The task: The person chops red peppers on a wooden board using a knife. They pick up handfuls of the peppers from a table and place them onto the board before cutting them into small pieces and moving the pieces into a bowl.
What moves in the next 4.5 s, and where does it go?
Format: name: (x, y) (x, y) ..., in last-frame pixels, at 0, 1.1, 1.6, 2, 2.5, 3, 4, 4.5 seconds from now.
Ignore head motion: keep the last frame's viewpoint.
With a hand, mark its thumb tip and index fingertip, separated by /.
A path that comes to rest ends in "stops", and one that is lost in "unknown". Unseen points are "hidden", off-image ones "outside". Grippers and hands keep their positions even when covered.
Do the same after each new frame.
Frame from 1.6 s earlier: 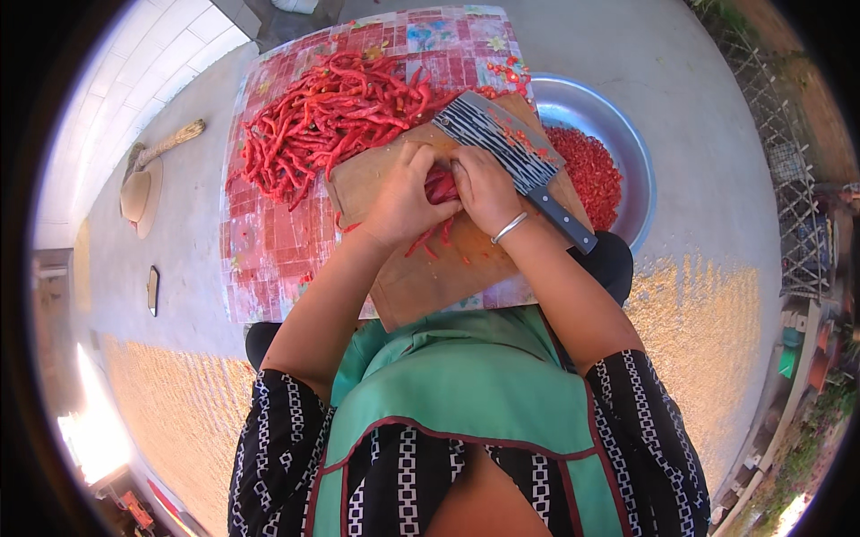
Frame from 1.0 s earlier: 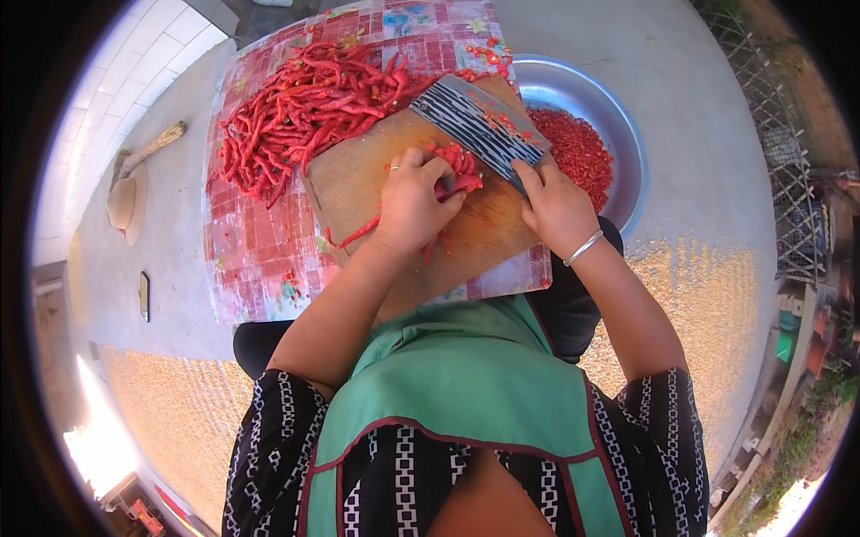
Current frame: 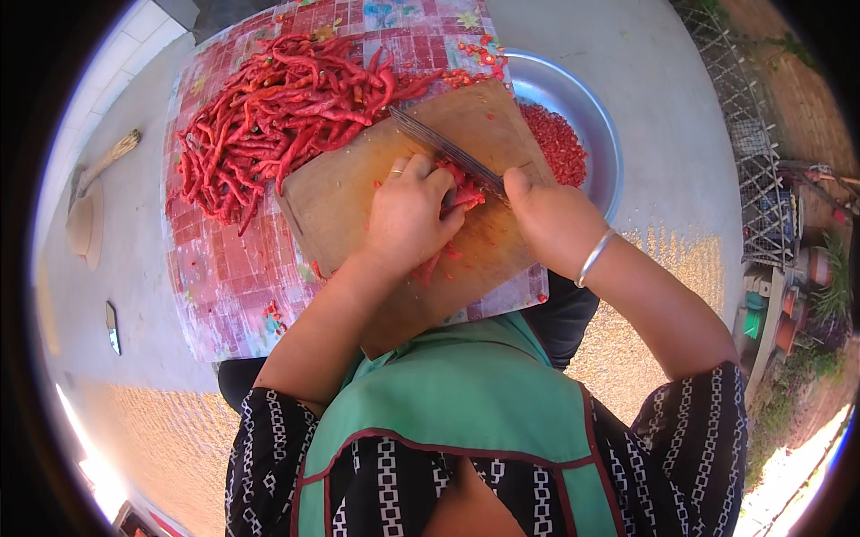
cleaver with striped blade: (454, 153) (466, 170) (441, 142) (436, 144) (424, 147) (414, 147) (416, 154) (432, 181)
handful of red peppers: (460, 191) (453, 195) (448, 185) (447, 191) (441, 200) stops
left hand: (453, 208)/(440, 197) (451, 200)/(435, 191) (450, 202)/(434, 193) (452, 203)/(440, 192) (450, 207)/(439, 196) (447, 209)/(441, 194) (440, 228)/(430, 213) (431, 221)/(424, 212)
right hand: (520, 211)/(524, 193) (552, 237)/(552, 215) (522, 210)/(523, 193) (502, 196)/(500, 183) (496, 201)/(496, 187) (495, 203)/(491, 188) (472, 206)/(475, 185) (511, 254)/(528, 239)

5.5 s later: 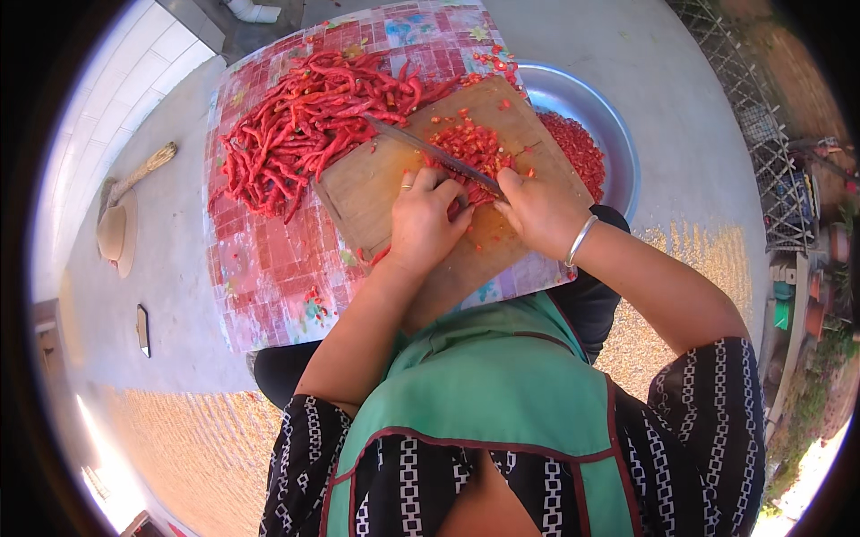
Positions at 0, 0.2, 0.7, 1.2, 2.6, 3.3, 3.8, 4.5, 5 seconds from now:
cleaver with striped blade: (439, 154) (450, 164) (445, 150) (443, 153) (440, 162) (460, 192) (465, 195) (434, 184) (453, 193)
handful of red peppers: (464, 192) (460, 194) (456, 189) (454, 196) (450, 198) (452, 208) stops
left hand: (466, 209)/(459, 201) (462, 210)/(455, 200) (461, 209)/(454, 200) (460, 210)/(456, 197) (454, 221)/(443, 206) stops
right hand: (503, 202)/(515, 187) (524, 219)/(537, 198) (505, 207)/(519, 191) (501, 203)/(514, 186) (503, 212)/(504, 189) (534, 242)/(542, 225) (542, 250)/(552, 228) (503, 233)/(510, 211) (523, 246)/(530, 222)

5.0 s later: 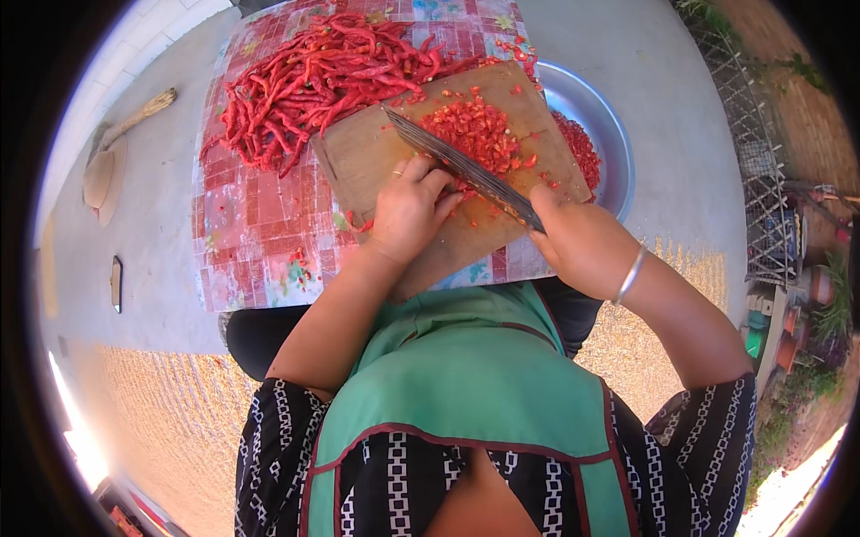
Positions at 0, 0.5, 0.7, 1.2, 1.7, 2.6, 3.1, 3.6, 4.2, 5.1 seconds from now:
cleaver with striped blade: (464, 166) (426, 143) (423, 141) (429, 143) (416, 147) (449, 182) (445, 181) (416, 153) (410, 158) (413, 148)
handful of red peppers: (454, 188) (451, 194) (443, 188) (436, 183) (443, 188) (439, 198) (440, 203) (435, 201) (420, 198) (436, 193)
left hand: (457, 198)/(449, 185) (459, 206)/(445, 184) (449, 205)/(441, 184) (443, 199)/(434, 189) (446, 203)/(440, 192) (440, 204)/(434, 193) (436, 208)/(434, 198) (440, 216)/(436, 192) (427, 219)/(415, 202) (444, 214)/(441, 202)
right hand: (526, 230)/(537, 208) (483, 201)/(496, 184) (481, 204)/(493, 187) (493, 208)/(507, 192) (488, 205)/(497, 187) (523, 246)/(533, 221) (515, 239)/(525, 214) (474, 212)/(487, 194) (471, 216)/(484, 198) (476, 210)/(491, 194)

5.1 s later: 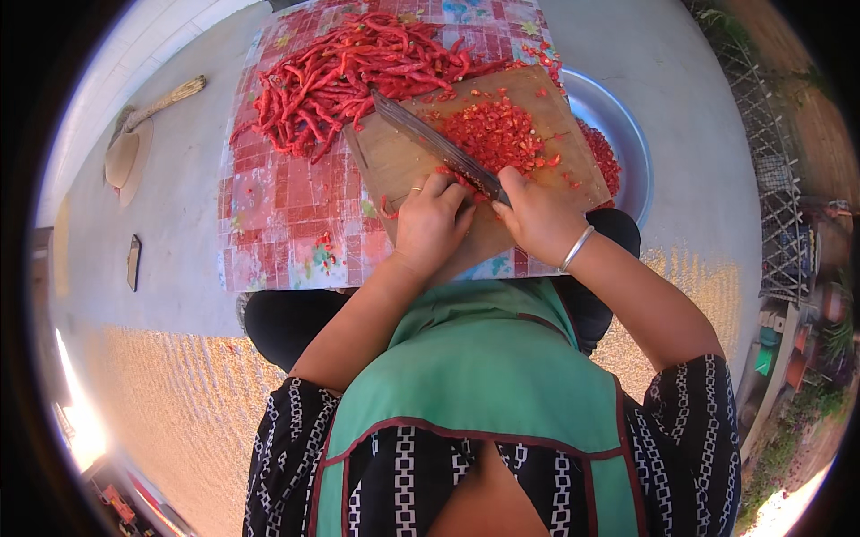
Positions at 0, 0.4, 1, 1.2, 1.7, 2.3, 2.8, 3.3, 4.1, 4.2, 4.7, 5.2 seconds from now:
cleaver with striped blade: (441, 146) (454, 170) (430, 154) (442, 144) (433, 140) (437, 157) (424, 147) (438, 156) (472, 165) (472, 167) (458, 163) (454, 155)
handful of red peppers: (461, 191) (460, 202) (458, 200) (453, 193) (451, 195) (451, 200) (447, 202) (445, 220) (470, 198) (473, 196) (473, 202) (474, 209)
left hand: (468, 211)/(465, 200) (465, 213)/(462, 200) (461, 212)/(460, 201) (458, 213)/(457, 203) (457, 213)/(455, 204) (452, 216)/(452, 205) (449, 220)/(448, 211) (448, 220)/(447, 209) (472, 205)/(467, 195) stops
right hand: (499, 208)/(513, 193) (517, 233)/(528, 210) (501, 221)/(512, 201) (503, 215)/(517, 198) (491, 209)/(504, 189) (498, 224)/(510, 200) (485, 215)/(499, 195) (492, 209)/(503, 188) (532, 225)/(545, 207) (528, 226)/(541, 209) (511, 217)/(524, 200) (503, 217)/(517, 199)

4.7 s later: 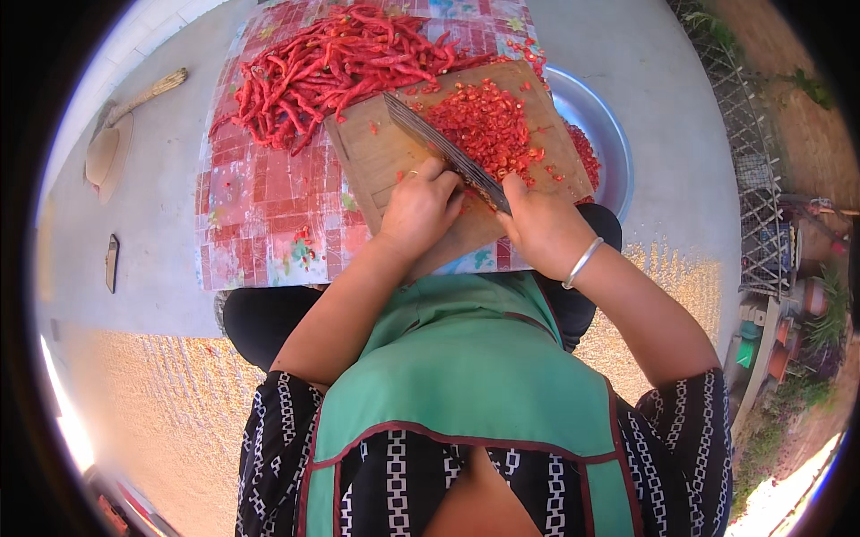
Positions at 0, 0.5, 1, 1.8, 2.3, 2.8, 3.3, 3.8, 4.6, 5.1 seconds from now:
cleaver with striped blade: (446, 150) (447, 142) (441, 134) (459, 153) (437, 126) (422, 112) (434, 130) (438, 155) (422, 152) (467, 151)
handful of red peppers: (460, 192) (460, 199) (460, 197) (446, 187) (449, 191) (449, 193) (422, 192) (417, 195) hidden hidden
chopped red pepper pieces: (485, 126) (485, 126) (485, 126) (485, 126) (485, 126) (485, 126) (485, 126) (485, 126) (485, 126) (506, 128)
left hand: (459, 196)/(458, 184) (457, 199)/(457, 187) (451, 200)/(453, 188) (442, 196)/(439, 183) (439, 198)/(437, 187) (434, 204)/(431, 191) (421, 205)/(421, 194) (404, 202)/(406, 192) (403, 203)/(402, 192) (418, 152)/(397, 117)
right hand: (499, 206)/(513, 190) (491, 206)/(506, 188) (480, 207)/(498, 188) (487, 224)/(506, 203) (464, 206)/(487, 186) (449, 184)/(472, 161) (457, 204)/(480, 182) (457, 226)/(479, 201) (447, 230)/(469, 212) (497, 221)/(511, 208)

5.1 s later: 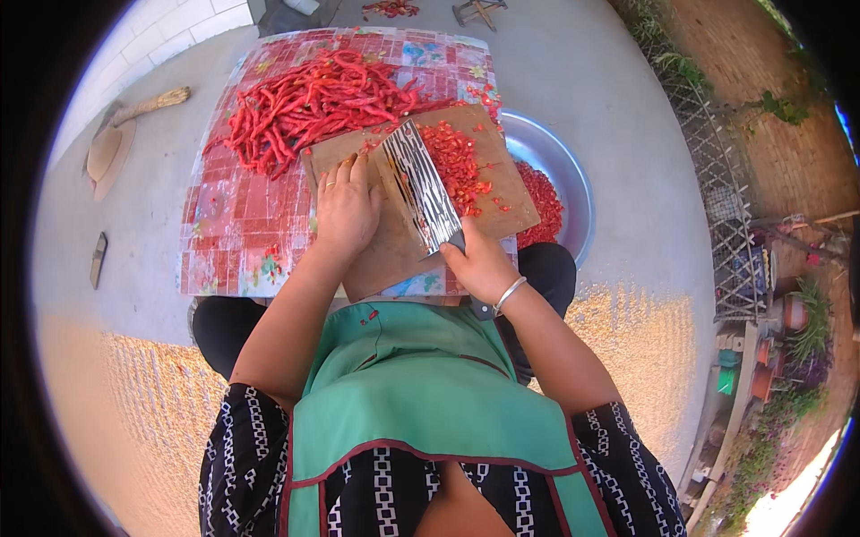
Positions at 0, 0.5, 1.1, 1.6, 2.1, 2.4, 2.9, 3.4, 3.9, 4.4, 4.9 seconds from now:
cleaver with striped blade: (422, 188) (549, 180) (429, 202) (390, 208) stops
chopped red pepper pieces: (454, 164) (575, 188) (549, 194) hidden hidden hidden hidden hidden hidden hidden hidden
handful of red peppers: hidden hidden hidden (362, 108) (339, 40) (289, 118) (257, 146) (259, 169) (254, 169) (227, 173) (194, 177)
left hand: (376, 186)/(360, 154) (542, 139)/(524, 116) (358, 124)/(356, 116) (273, 173)/(279, 169) (253, 152)/(260, 148) (266, 159)/(254, 131) (263, 149)/(263, 126) (240, 143)/(255, 135) (224, 146)/(237, 140) (209, 155)/(225, 151) (179, 153)/(196, 151)
right hand: (443, 247)/(458, 237) (551, 226)/(559, 226) (496, 250)/(476, 232) (373, 110)/(367, 93) (332, 63)/(333, 58) (288, 98)/(277, 110) (282, 128)/(278, 151) (269, 168)/(271, 154) (270, 173)/(272, 163) (238, 186)/(238, 174) (259, 184)/(260, 171)

